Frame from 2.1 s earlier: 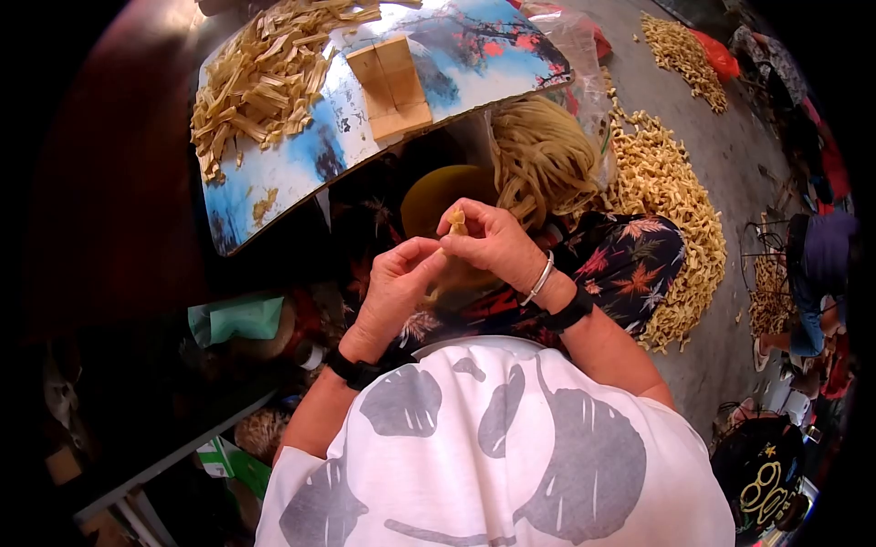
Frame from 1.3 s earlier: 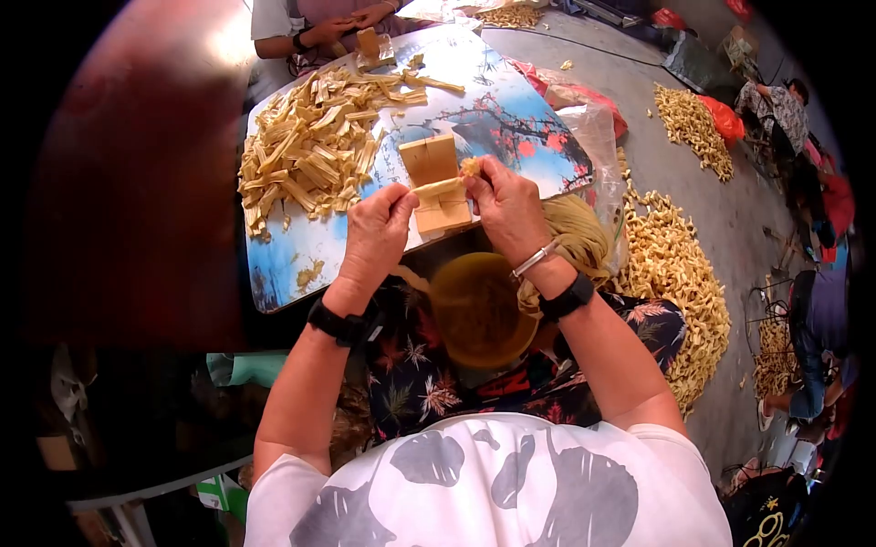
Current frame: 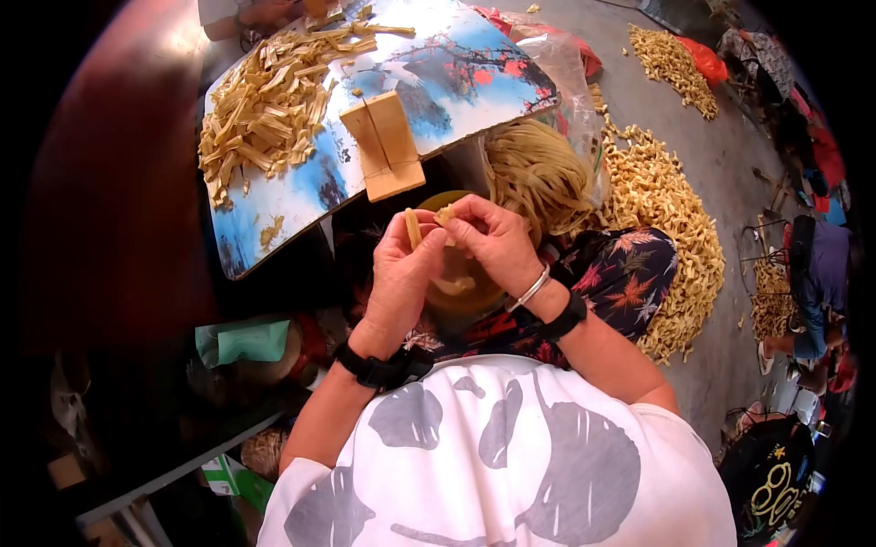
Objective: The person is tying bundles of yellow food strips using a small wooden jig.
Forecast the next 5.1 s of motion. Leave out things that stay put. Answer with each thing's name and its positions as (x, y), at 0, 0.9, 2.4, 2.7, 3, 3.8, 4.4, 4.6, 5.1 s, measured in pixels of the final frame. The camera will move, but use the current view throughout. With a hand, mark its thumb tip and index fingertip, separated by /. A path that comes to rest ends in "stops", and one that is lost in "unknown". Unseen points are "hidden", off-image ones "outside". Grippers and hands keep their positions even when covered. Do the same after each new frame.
long yellow food strip: (415, 228) (419, 253) (458, 271) (458, 275) (460, 270) (447, 262) (430, 249) (447, 241) (440, 271)
left hand: (441, 230)/(436, 220) (450, 247)/(453, 244) (436, 274)/(441, 264) (437, 272)/(442, 262) (442, 275)/(454, 263) (434, 262)/(435, 261) (435, 264)/(437, 253) (441, 265)/(444, 256) (425, 278)/(432, 283)
right hand: (447, 225)/(452, 226) (457, 236)/(462, 231) (470, 267)/(470, 265) (463, 273)/(461, 269) (464, 255)/(464, 254) (455, 253)/(444, 260) (446, 273)/(451, 272) (445, 253)/(448, 255) (442, 262)/(443, 253)

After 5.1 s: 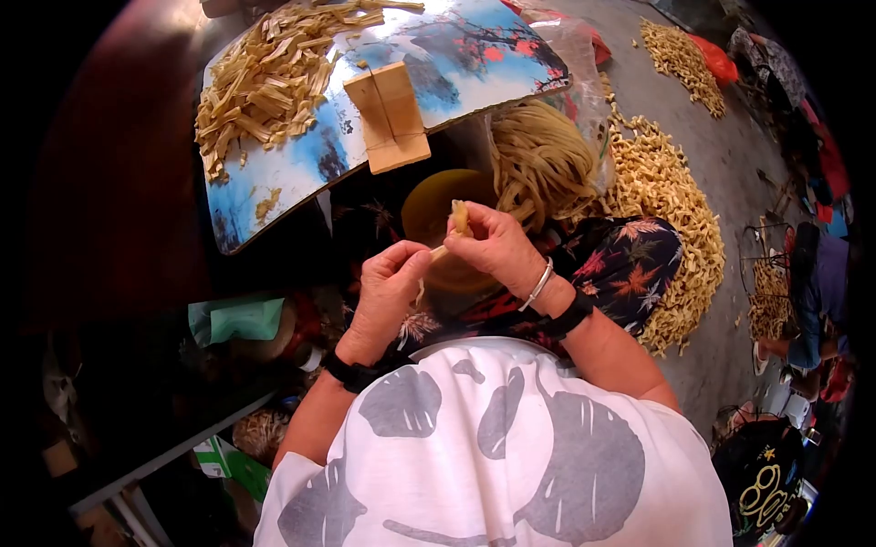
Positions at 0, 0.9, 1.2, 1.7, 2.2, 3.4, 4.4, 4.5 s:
long yellow food strip: (443, 248) (369, 100) (369, 107) (406, 181) (457, 248) (460, 260) (432, 228) (429, 229)
left hand: (427, 255)/(434, 260) (362, 98)/(360, 103) (362, 109)/(361, 117) (402, 190)/(411, 182) (441, 240)/(457, 252) (448, 251)/(458, 228) (428, 241)/(430, 223) (429, 241)/(429, 221)
right hand: (445, 239)/(447, 230) (407, 88)/(411, 85) (426, 85)/(422, 91) (453, 179)/(460, 153) (440, 289)/(437, 277) (469, 249)/(453, 256) (443, 262)/(448, 254) (449, 244)/(457, 235)

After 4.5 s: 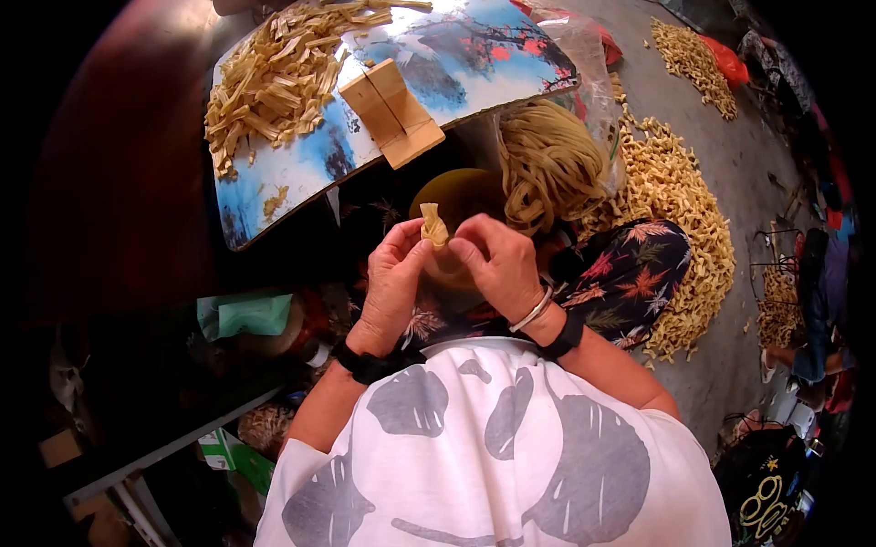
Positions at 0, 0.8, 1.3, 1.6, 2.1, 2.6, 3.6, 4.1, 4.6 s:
long yellow food strip: (434, 228) (447, 253) (435, 238) (385, 114) (369, 107) (378, 172) (450, 238) (472, 259) (458, 260)
left hand: (434, 241)/(435, 220) (432, 262)/(433, 267) (421, 245)/(432, 248) (360, 126)/(361, 130) (359, 110)/(358, 113) (371, 179)/(382, 176) (447, 234)/(459, 238) (454, 259)/(468, 234) (450, 249)/(466, 231)
right hand: (453, 244)/(462, 235) (448, 243)/(454, 239) (441, 222)/(444, 224) (414, 92)/(419, 96) (419, 88)/(419, 86) (446, 152)/(446, 163) (454, 260)/(453, 252) (475, 234)/(478, 243) (465, 251)/(458, 258)

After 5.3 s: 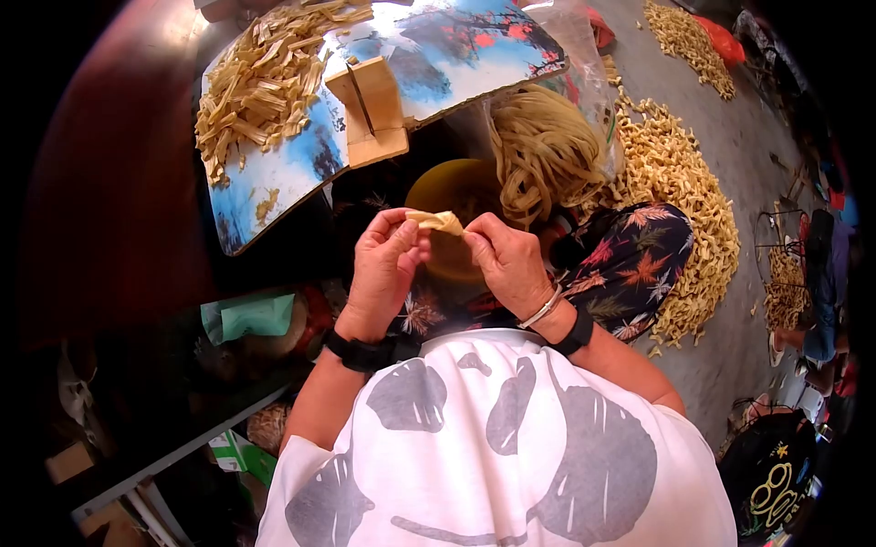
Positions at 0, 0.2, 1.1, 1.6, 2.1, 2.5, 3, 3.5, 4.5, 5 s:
long yellow food strip: (439, 222) (423, 217) (402, 208) (351, 94) (318, 121) (441, 202) (452, 228) (460, 254) (445, 218) (456, 235)
left hand: (418, 222)/(421, 216) (433, 229)/(436, 214) (383, 222)/(388, 225) (337, 94)/(334, 96) (314, 129)/(328, 129) (436, 214)/(442, 204) (447, 239)/(452, 230) (442, 248)/(451, 232) (426, 226)/(427, 213) (442, 243)/(440, 235)
right hand: (468, 236)/(475, 237) (450, 244)/(454, 237) (413, 181)/(417, 190) (381, 86)/(385, 81) (418, 97)/(412, 102) (426, 215)/(428, 199) (454, 270)/(456, 263) (460, 234)/(457, 240) (464, 237)/(471, 238) (455, 219)/(456, 221)

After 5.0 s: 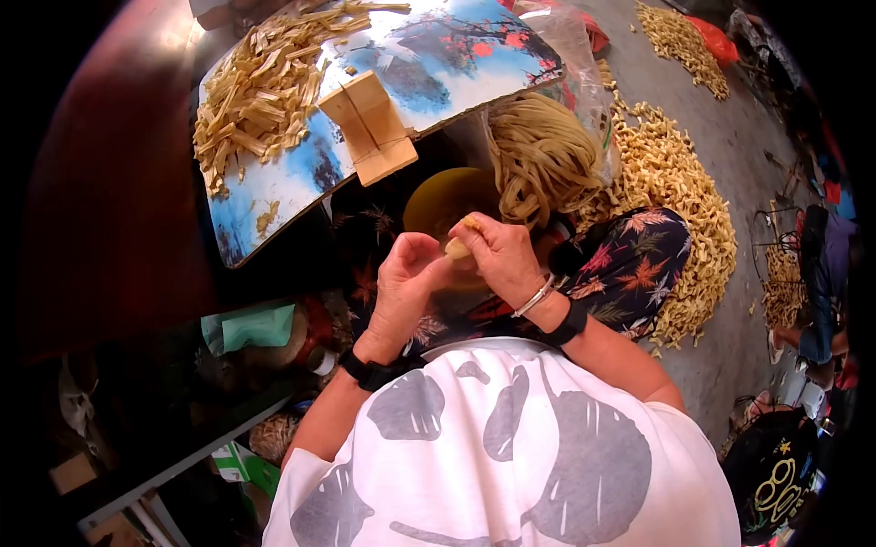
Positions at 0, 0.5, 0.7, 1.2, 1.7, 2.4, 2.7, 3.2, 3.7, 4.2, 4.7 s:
long yellow food strip: (457, 246) (438, 262) (429, 251) (353, 115) (322, 125) (433, 248) (459, 267) (450, 256) (447, 246) stops
left hand: (443, 254)/(441, 246) (417, 271)/(424, 271) (418, 265)/(424, 265) (330, 133)/(327, 135) (317, 135)/(328, 130) (442, 241)/(455, 239) (439, 267)/(453, 260) (430, 254)/(443, 225) (437, 251)/(446, 219) (439, 245)/(433, 236) (420, 243)/(422, 242)
right hand: (457, 230)/(457, 231) (452, 243)/(454, 243) (439, 239)/(443, 243) (382, 95)/(387, 98) (408, 107)/(405, 112) (435, 282)/(433, 271) (465, 250)/(466, 249) (455, 250)/(458, 245) (460, 251)/(458, 244) (458, 249)/(451, 252) (461, 257)/(469, 248)

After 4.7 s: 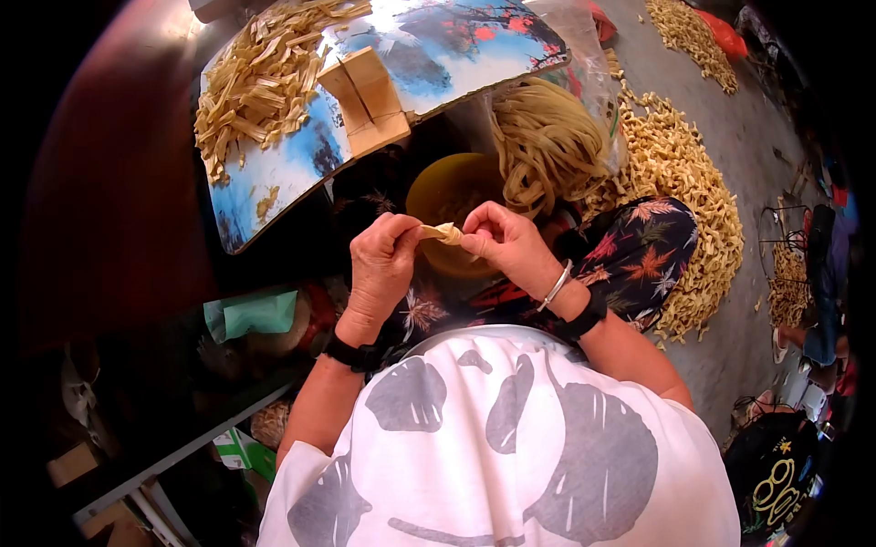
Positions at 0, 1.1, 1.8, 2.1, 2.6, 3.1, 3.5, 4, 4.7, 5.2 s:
long yellow food strip: (442, 234) (409, 217) (337, 89) (346, 103) (418, 222) (468, 237) (454, 231) (451, 216) (426, 209) (447, 200)
left hand: (420, 227)/(422, 226) (388, 231)/(388, 231) (327, 95)/(333, 101) (336, 110)/(344, 120) (416, 204)/(424, 214) (440, 244)/(456, 226) (433, 233)/(453, 205) (441, 225)/(440, 221) (416, 215)/(419, 202) (432, 235)/(443, 241)
right hand: (462, 241)/(471, 233) (426, 194)/(428, 199) (383, 76)/(387, 73) (423, 101)/(424, 104) (444, 195)/(440, 182) (472, 220)/(469, 225) (455, 230)/(452, 228) (456, 217)/(453, 219) (454, 233)/(464, 231) (434, 224)/(448, 211)

